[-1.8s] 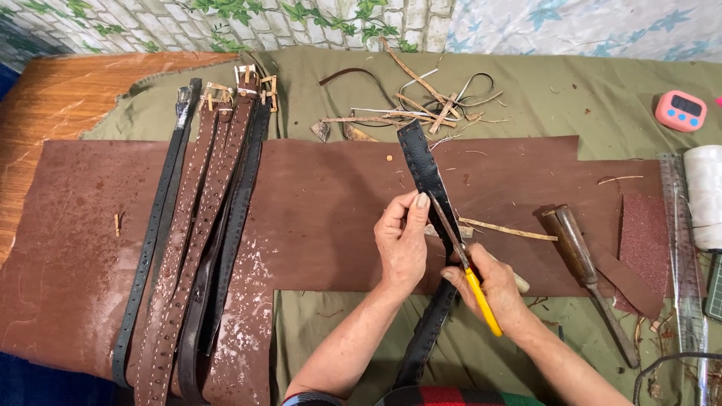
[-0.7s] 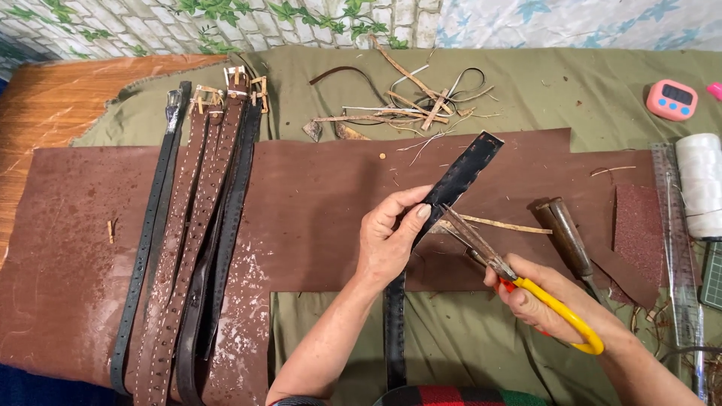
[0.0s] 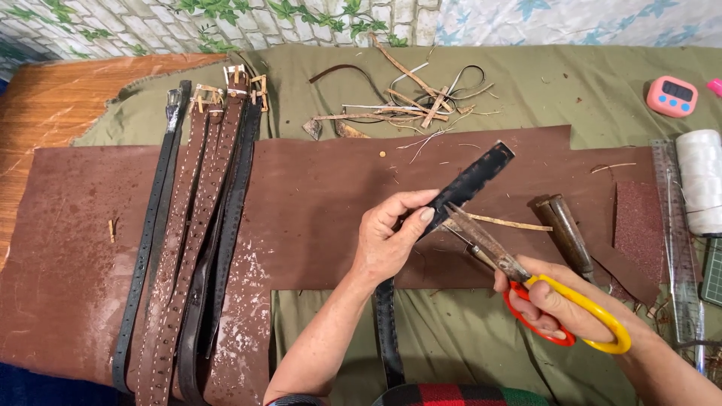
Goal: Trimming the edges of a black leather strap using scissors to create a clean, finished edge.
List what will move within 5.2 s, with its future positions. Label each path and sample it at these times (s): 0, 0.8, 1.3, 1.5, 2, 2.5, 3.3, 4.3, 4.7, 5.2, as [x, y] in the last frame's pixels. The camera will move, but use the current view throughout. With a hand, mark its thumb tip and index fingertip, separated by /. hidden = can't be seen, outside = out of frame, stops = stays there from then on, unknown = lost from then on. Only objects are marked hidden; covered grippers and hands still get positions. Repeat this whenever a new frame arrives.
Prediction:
black leather strap: [389, 276] [400, 273] [402, 274] [402, 274] [423, 261] [422, 261] [405, 265] [383, 263] stops
scissors with yellow and red handles: [514, 271] [511, 272] [510, 272] [510, 272] [502, 271] [493, 272] [516, 274] [511, 291] [506, 295] [501, 301]
left hand: [428, 212]/[435, 195] [427, 207]/[432, 191] [433, 211]/[435, 194] [432, 211]/[436, 195] [432, 210]/[435, 195] [433, 208]/[432, 199] [435, 214]/[439, 198] [424, 234]/[433, 219] [421, 240]/[430, 223] [419, 244]/[432, 230]
right hand: [532, 283]/[499, 294] [534, 287]/[498, 300] [544, 285]/[496, 301] [547, 286]/[497, 300] [522, 290]/[485, 294] [503, 291]/[480, 293] [561, 286]/[503, 303] [558, 297]/[497, 316] [542, 295]/[495, 324] [533, 308]/[492, 329]

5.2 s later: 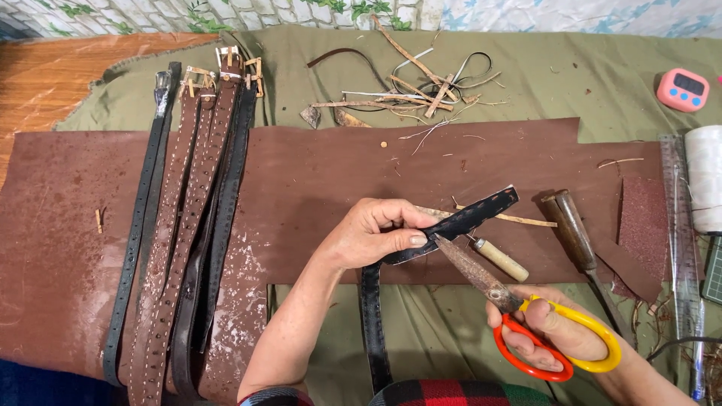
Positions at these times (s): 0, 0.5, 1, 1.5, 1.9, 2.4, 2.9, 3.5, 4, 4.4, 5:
black leather strap: [381, 262] [382, 263] [380, 261] [383, 259] [383, 260] [383, 258] [379, 254] [398, 258] [411, 258] [425, 251] [421, 251]
scissors with yellow and red handles: [504, 299] [501, 302] [498, 297] [501, 296] [498, 291] [491, 286] [498, 299] [494, 278] [516, 257] [472, 265] [470, 266]
left hand: [422, 240]/[435, 225] [421, 241]/[433, 227] [421, 238]/[434, 225] [425, 238]/[438, 222] [426, 237]/[438, 220] [426, 233]/[438, 217] [419, 217]/[430, 202] [424, 207]/[424, 181] [428, 207]/[431, 184] [426, 195]/[421, 172] [429, 202]/[428, 179]
right hand: [538, 308]/[494, 326] [523, 313]/[491, 330] [503, 313]/[490, 326] [533, 306]/[490, 323] [520, 303]/[489, 320] [495, 303]/[482, 311] [496, 315]/[488, 301] [517, 313]/[477, 294] [513, 275]/[490, 264] [476, 290]/[454, 278] [466, 289]/[453, 278]

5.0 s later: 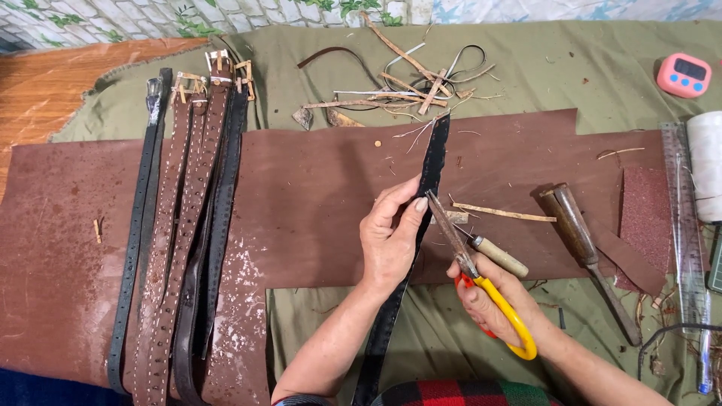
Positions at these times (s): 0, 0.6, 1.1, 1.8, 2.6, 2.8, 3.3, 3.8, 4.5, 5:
black leather strap: [415, 253] [420, 255] [407, 262] [400, 261] [399, 259] stops
scissors with yellow and red handles: [467, 265] [469, 263] [495, 273] [503, 281] [497, 275] [500, 278] [499, 278] [500, 273] [499, 272] [492, 269]
left hand: [422, 202]/[420, 179] [424, 202]/[421, 182] [428, 216]/[432, 200] [424, 228]/[432, 216] [424, 220]/[434, 205] [423, 224]/[434, 211] [422, 223]/[432, 211] [426, 225]/[438, 211] [423, 225]/[435, 211] [409, 203]/[413, 181]
right hand: [463, 288]/[450, 278] [477, 288]/[454, 279] [525, 283]/[481, 296] [529, 292]/[489, 304] [524, 287]/[483, 299] [524, 286]/[487, 301] [503, 283]/[489, 303] [509, 294]/[493, 301] [498, 298]/[493, 298] [502, 298]/[479, 283]

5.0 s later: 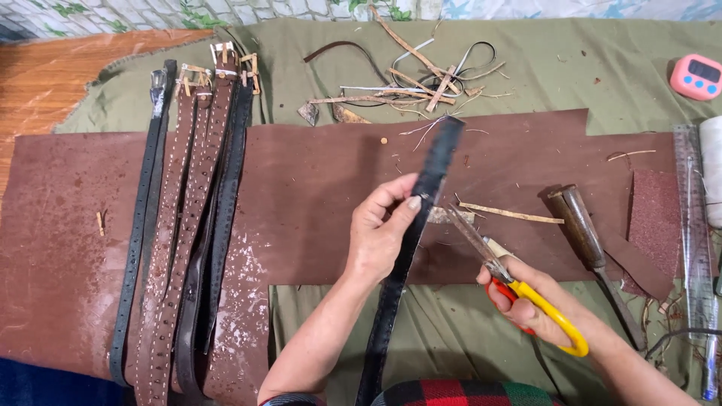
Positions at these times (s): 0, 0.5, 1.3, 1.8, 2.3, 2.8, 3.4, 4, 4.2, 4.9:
black leather strap: [404, 255] [431, 251] [443, 255] [447, 258] [449, 255] [446, 259] [446, 257] stops
scissors with yellow and red handles: [498, 271] [463, 264] [459, 248] [459, 247] [471, 258] [460, 246] [454, 243] [454, 242] [454, 242] [460, 257]
left hand: [416, 202]/[420, 180] [409, 192]/[395, 164] [408, 203]/[392, 186] [414, 209]/[402, 191] [406, 205]/[401, 178] [406, 204]/[407, 194] [408, 199]/[404, 185] [408, 198]/[401, 188] [407, 198]/[402, 186] [407, 195]/[408, 185]
right hand: [508, 300]/[484, 284] [451, 296]/[466, 254] [452, 275]/[466, 234] [456, 272]/[465, 232] [450, 285]/[479, 242] [465, 278]/[472, 238] [461, 273]/[467, 237] [462, 267]/[464, 234] [460, 265]/[464, 234] [447, 276]/[461, 240]

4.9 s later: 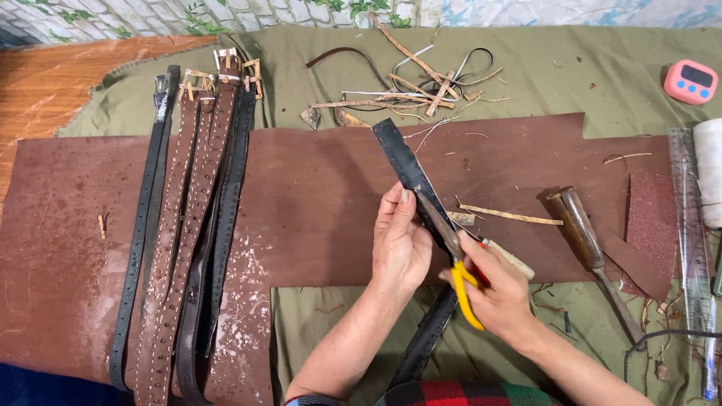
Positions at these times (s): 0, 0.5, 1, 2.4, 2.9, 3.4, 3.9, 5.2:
black leather strap: [449, 250] [453, 252] [464, 259] [439, 275] [469, 300] [471, 268] [475, 257] [477, 268]
scissors with yellow and red handles: [458, 254] [481, 219] [487, 214] [495, 252] [492, 273] [473, 253] [470, 240] [472, 244]
left hand: [406, 193]/[407, 183] [413, 197]/[411, 188] [454, 216]/[446, 186] [424, 213]/[416, 199] [427, 214]/[425, 205] [418, 182]/[419, 176] [417, 191]/[418, 182] [416, 204]/[410, 197]
right hand: [446, 273]/[459, 237] [468, 248]/[480, 206] [466, 245]/[479, 196] [494, 289]/[483, 238] [467, 305]/[500, 261] [470, 282]/[481, 238] [466, 263]/[484, 225] [480, 257]/[487, 230]

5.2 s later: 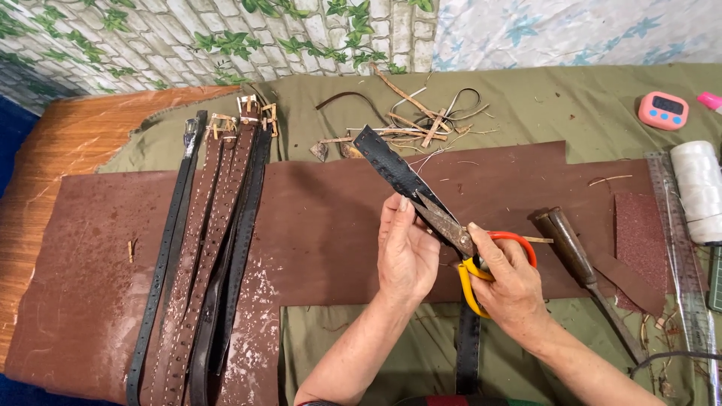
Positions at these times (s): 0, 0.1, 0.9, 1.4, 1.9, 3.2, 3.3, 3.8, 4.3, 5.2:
black leather strap: [464, 259] [464, 260] [463, 258] [461, 257] [462, 257] [454, 257] [451, 257] [452, 252] [411, 265] [416, 271]
scissors with yellow and red handles: [463, 242] [462, 243] [459, 240] [456, 238] [455, 239] [451, 241] [453, 244] [473, 233] [505, 260] [524, 300]
left hand: [407, 204]/[402, 199] [407, 205]/[402, 199] [406, 202]/[405, 201] [404, 201]/[402, 198] [402, 203]/[400, 202] [393, 203]/[394, 201] [394, 205]/[395, 203] [403, 211]/[407, 209] [411, 220]/[413, 203] [427, 242]/[430, 226]
right hand: [472, 257]/[474, 228] [473, 253]/[474, 228] [469, 255]/[467, 229] [467, 254]/[465, 229] [468, 253]/[464, 229] [456, 256]/[455, 226] [441, 266]/[454, 230] [449, 260]/[470, 215] [523, 302]/[482, 257] [562, 323]/[503, 317]

